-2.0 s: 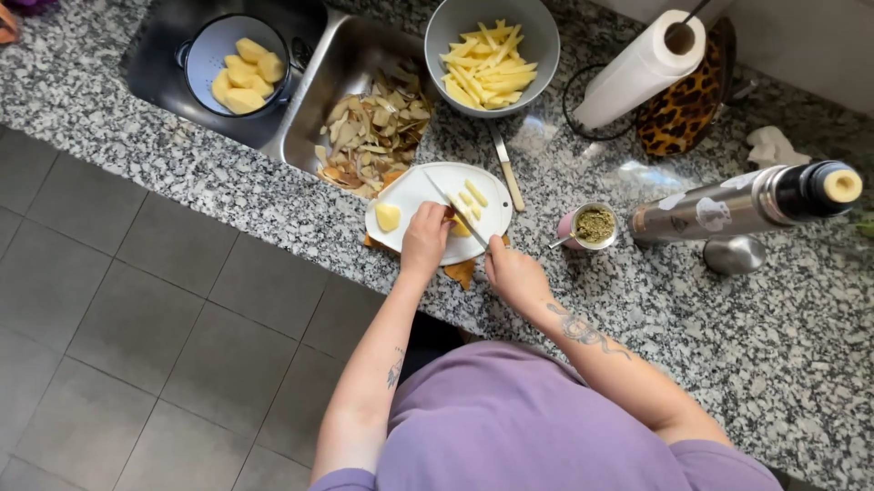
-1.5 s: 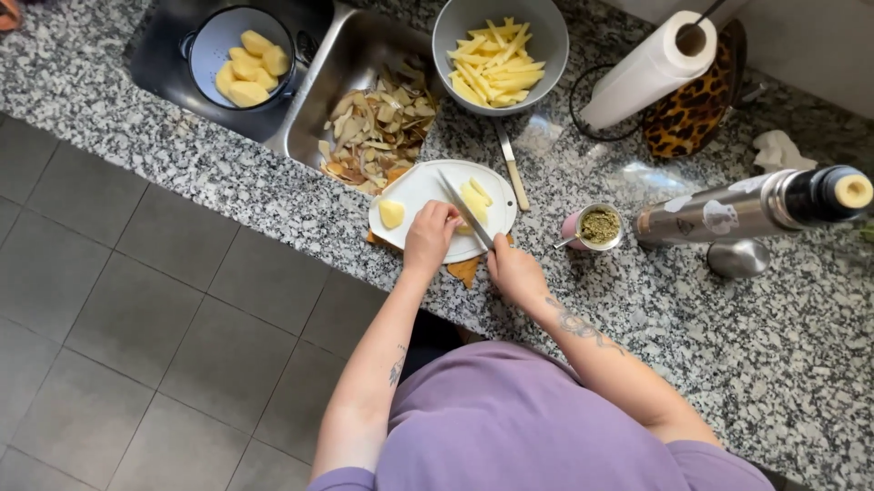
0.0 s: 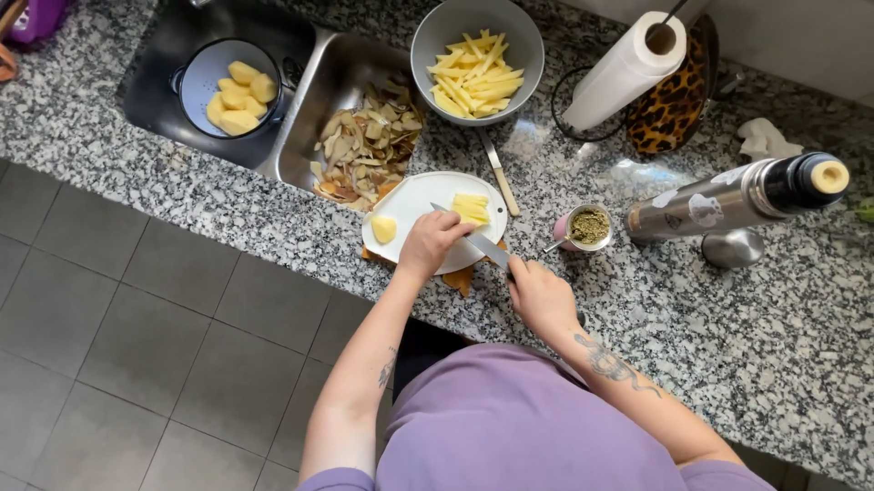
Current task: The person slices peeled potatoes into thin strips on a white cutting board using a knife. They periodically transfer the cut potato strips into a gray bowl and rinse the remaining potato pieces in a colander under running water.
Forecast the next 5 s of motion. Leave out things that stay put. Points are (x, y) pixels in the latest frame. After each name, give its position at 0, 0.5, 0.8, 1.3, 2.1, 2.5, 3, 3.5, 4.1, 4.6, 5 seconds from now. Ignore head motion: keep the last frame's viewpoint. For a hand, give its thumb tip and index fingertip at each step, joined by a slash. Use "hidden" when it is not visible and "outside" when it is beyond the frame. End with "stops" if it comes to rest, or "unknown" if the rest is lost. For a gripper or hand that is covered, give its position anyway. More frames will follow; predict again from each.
large black-handled kitchen knife: (489, 248) (546, 283) (533, 268) (505, 253) (470, 219) (489, 133) (479, 227) (492, 242) (472, 224) (474, 231) (473, 233)
bunch of potato strips: (470, 210) (475, 214) (475, 222) (471, 227) (466, 167) (441, 61) hidden hidden hidden hidden hidden
small peeled potato piece: (384, 229) (384, 229) (384, 229) (384, 229) (384, 229) (384, 229) (387, 227) (461, 226) stops
left hand: (464, 231)/(468, 230) (459, 252)/(488, 189) (474, 239)/(480, 205) (472, 245)/(469, 205) (474, 182)/(465, 150) (440, 95)/(431, 58) (386, 232)/(379, 213) (466, 232)/(459, 218) (465, 230)/(461, 213) (463, 231)/(458, 214) (462, 233)/(455, 218)
right hand: (513, 280)/(514, 270) (566, 321)/(563, 313) (552, 300)/(550, 281) (524, 281)/(520, 254) (478, 240)/(482, 209) (493, 195)/(487, 152) (493, 265)/(498, 247) (512, 277)/(515, 269) (488, 248)/(492, 247) (492, 260)/(497, 264) (492, 260)/(496, 262)

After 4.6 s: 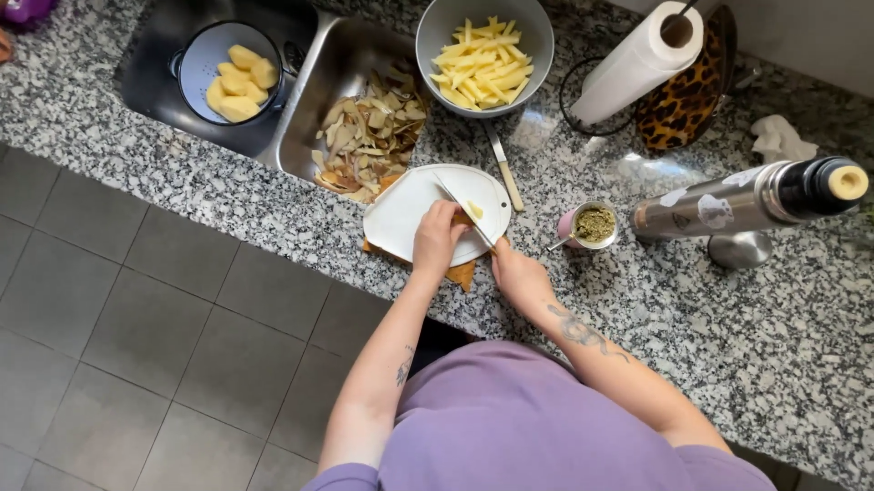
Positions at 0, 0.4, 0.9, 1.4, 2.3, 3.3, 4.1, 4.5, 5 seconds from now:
large black-handled kitchen knife: (477, 229) (475, 231) (473, 228) (472, 228) (468, 233) (484, 245) (494, 244) (469, 236) (454, 231)
small peeled potato piece: (463, 218) (462, 220) (462, 224) (463, 221) (463, 221) (455, 201) (454, 208) (438, 203) (437, 205)
left hand: (465, 228)/(460, 211) (464, 230)/(457, 214) (459, 230)/(455, 217) (459, 232)/(455, 218) (453, 231)/(452, 220) (453, 227)/(464, 221) (460, 228)/(442, 196) (453, 221)/(418, 191) (446, 211)/(429, 193)
right hand: (493, 259)/(499, 262) (494, 259)/(498, 261) (488, 260)/(497, 263) (485, 251)/(492, 255) (483, 261)/(491, 265) (498, 278)/(501, 256) (516, 269)/(508, 245) (489, 262)/(482, 236) (474, 261)/(470, 236)

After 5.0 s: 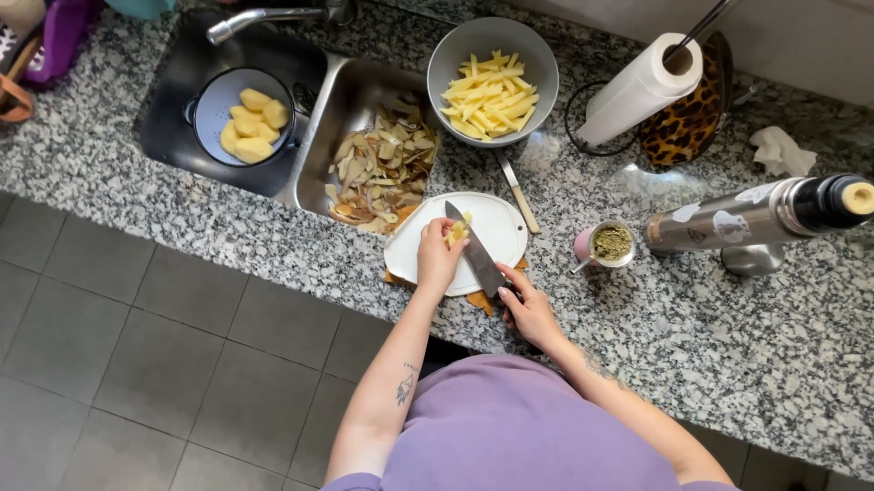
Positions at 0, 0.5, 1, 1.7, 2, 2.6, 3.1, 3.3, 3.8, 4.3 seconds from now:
large black-handled kitchen knife: (481, 262) (506, 156) (531, 255) (538, 294) (542, 284) (407, 221) (403, 220) (419, 235) (468, 254) (518, 243)
small peeled potato piece: (456, 233) (476, 98) hidden hidden hidden hidden hidden hidden hidden hidden
large peeled potato: (253, 150) (253, 150) (253, 150) (253, 150) (253, 150) (253, 150) (237, 141) (237, 133) (351, 181) (464, 231)
left hand: (469, 242)/(451, 225) (485, 126)/(481, 82) (460, 233)/(463, 225) (452, 255)/(456, 247) (456, 225)/(460, 217) (245, 115)/(244, 98) (242, 141)/(255, 136) (233, 150)/(249, 132) (338, 189)/(336, 155) (469, 255)/(468, 234)
right hand: (503, 289)/(497, 266) (508, 217)/(507, 177) (529, 319)/(536, 288) (551, 332)/(549, 302) (552, 328)/(551, 298) (391, 253)/(414, 248) (383, 254)/(405, 247) (399, 271)/(419, 263) (447, 285)/(463, 288) (523, 279)/(530, 279)

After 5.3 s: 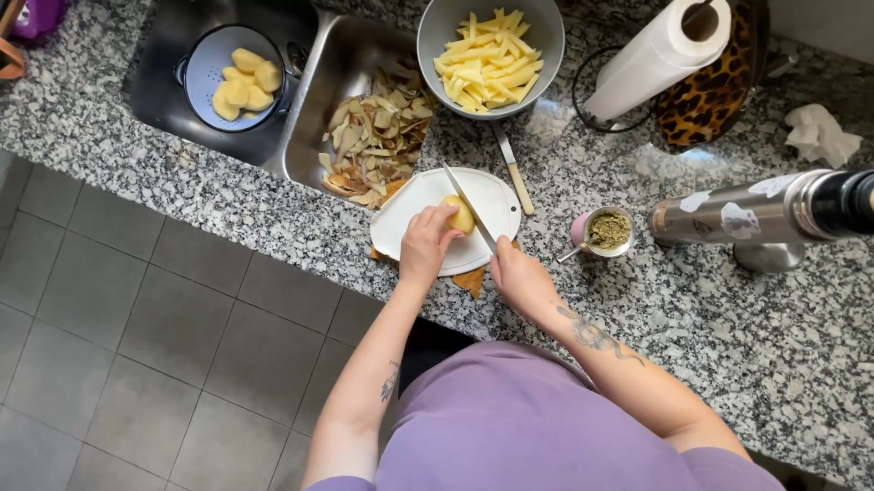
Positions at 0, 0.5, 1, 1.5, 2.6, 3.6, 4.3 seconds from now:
large black-handled kitchen knife: (479, 225) (481, 217) (477, 228) (467, 224) (473, 232) (467, 230) (461, 228)
right hand: (491, 260)/(499, 264) (494, 256)/(502, 260) (489, 260)/(497, 265) (474, 253)/(482, 253) (480, 256)/(484, 235) (479, 261)/(488, 265) (473, 255)/(476, 249)

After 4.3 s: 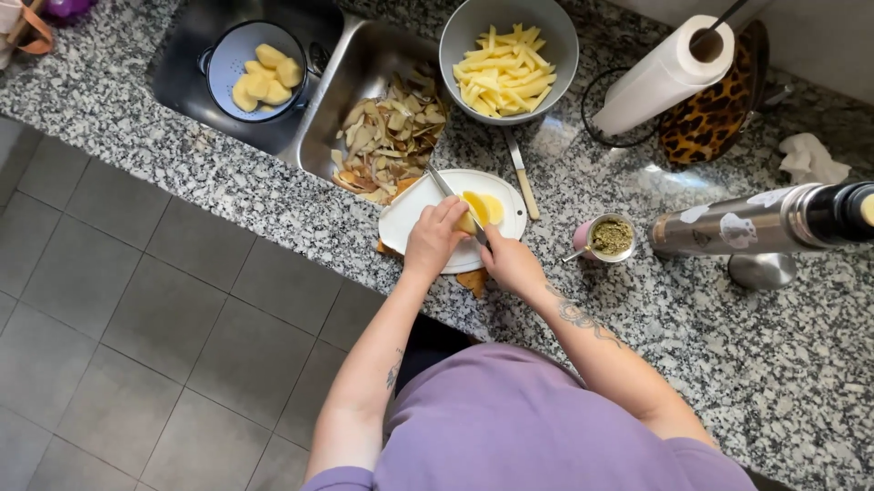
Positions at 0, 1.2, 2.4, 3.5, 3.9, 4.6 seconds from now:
large black-handled kitchen knife: (471, 221) (515, 276) (501, 258) (492, 248) (497, 243) (512, 269)
right hand: (481, 247)/(484, 242) (550, 317)/(551, 316) (526, 288)/(528, 291) (501, 260)/(508, 266) (512, 269)/(514, 265) (543, 303)/(553, 311)

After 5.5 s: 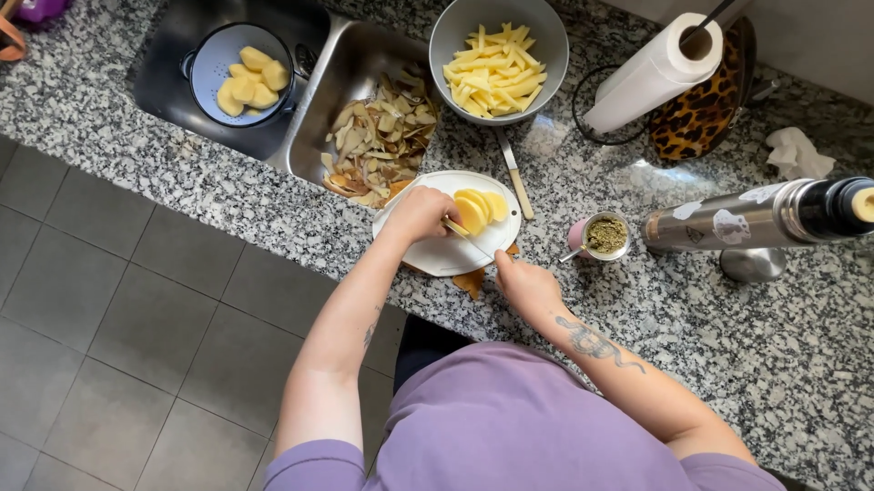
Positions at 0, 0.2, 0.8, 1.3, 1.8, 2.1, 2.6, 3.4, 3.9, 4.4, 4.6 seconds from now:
large black-handled kitchen knife: (478, 248) (472, 242) (470, 259) (484, 246) (491, 260) (539, 293) (543, 276) (523, 271) (496, 249) (481, 240) (474, 236)
large peeled potato: (468, 213) (469, 212) (470, 211) (473, 207) (472, 210) (479, 212) (480, 212) (457, 222) stops
left hand: (448, 232)/(455, 223) (445, 232)/(453, 222) (424, 235)/(424, 214) (448, 231)/(462, 216) (440, 225)/(464, 209) (449, 219)/(485, 196) (456, 229)/(481, 195) (461, 235)/(453, 190) (471, 240)/(449, 203) (456, 229)/(450, 211) (459, 229)/(452, 211)
right hand: (504, 271)/(505, 268) (490, 267)/(495, 264) (490, 285)/(490, 266) (493, 263)/(501, 248) (507, 280)/(512, 283) (560, 320)/(570, 331) (557, 308)/(561, 300) (541, 302)/(546, 308) (511, 282)/(521, 287) (495, 269)/(504, 274) (487, 263)/(493, 264)

